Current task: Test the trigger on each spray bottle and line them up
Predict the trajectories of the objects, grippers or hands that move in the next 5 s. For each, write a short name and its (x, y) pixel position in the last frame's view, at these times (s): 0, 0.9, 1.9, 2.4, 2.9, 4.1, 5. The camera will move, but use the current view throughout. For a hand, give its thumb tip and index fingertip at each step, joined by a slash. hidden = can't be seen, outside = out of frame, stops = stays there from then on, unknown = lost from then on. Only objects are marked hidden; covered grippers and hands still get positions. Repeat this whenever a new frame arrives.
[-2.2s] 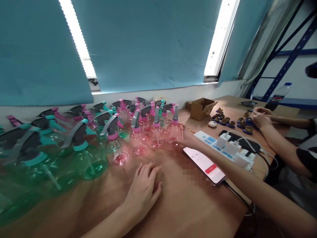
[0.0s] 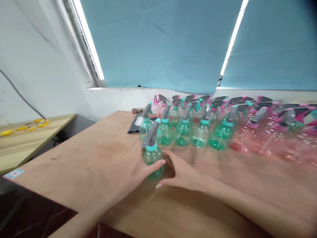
green spray bottle with grey head: (153, 157) (268, 164) (254, 152) (258, 152) (270, 152) (255, 156) (263, 154)
left hand: (163, 159)/(153, 143) (299, 152)/(281, 138) (254, 142)/(260, 133) (254, 144)/(258, 141) (267, 145)/(263, 142) (257, 152)/(264, 136) (266, 149)/(265, 139)
right hand: (159, 187)/(159, 150) (255, 194)/(243, 146) (244, 167)/(230, 157) (244, 167)/(230, 158) (244, 166)/(231, 157) stops

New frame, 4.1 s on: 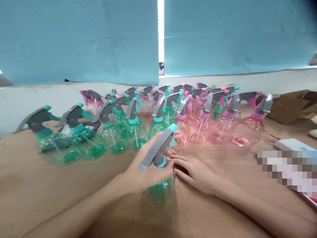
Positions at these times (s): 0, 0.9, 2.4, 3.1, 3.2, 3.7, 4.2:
left hand: (171, 162)/(177, 140) (171, 162)/(173, 146) (171, 160)/(170, 156) (172, 164)/(175, 135) (172, 163)/(176, 135) (173, 164)/(180, 137) (173, 163)/(179, 137)

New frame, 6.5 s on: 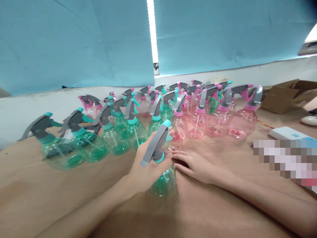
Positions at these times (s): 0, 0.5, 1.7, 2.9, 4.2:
green spray bottle with grey head: (160, 170) (159, 172) (116, 195) (29, 167) (25, 159)
green spray bottle with grey head: (59, 147) (59, 147) (59, 147) (58, 160) outside

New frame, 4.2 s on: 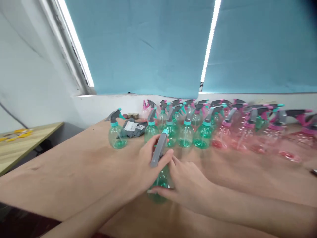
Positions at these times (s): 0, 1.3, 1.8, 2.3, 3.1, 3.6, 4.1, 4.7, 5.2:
green spray bottle with grey head: (159, 175) (212, 152) (208, 153) stops
left hand: (169, 150)/(167, 138) (213, 140)/(216, 137) (213, 140)/(216, 136) (217, 141)/(216, 129) (217, 142)/(218, 127) (215, 142)/(216, 134) (212, 143)/(215, 136) (213, 143)/(216, 129) (212, 143)/(216, 129)
right hand: (150, 191)/(159, 160) (219, 165)/(211, 154) stops

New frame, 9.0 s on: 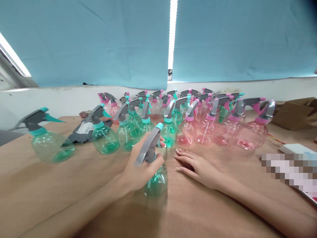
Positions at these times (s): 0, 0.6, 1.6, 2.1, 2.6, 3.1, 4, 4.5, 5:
green spray bottle with grey head: (154, 169) (155, 169) (155, 169) (155, 168) (154, 170) (154, 170) (149, 178) (53, 202) (62, 157)
left hand: (162, 154)/(164, 145) (163, 154)/(165, 132) (162, 152)/(165, 134) (162, 153)/(165, 136) (163, 154)/(165, 141) (163, 155)/(166, 142) (158, 159)/(160, 138) (78, 172)/(77, 151) (24, 188)/(31, 178)
right hand: (178, 170)/(173, 158) (178, 170)/(173, 158) (178, 170)/(173, 157) (178, 170)/(173, 158) (179, 170)/(174, 157) (178, 170)/(173, 158) (158, 202)/(156, 165) (53, 224)/(79, 181) (55, 169)/(80, 142)

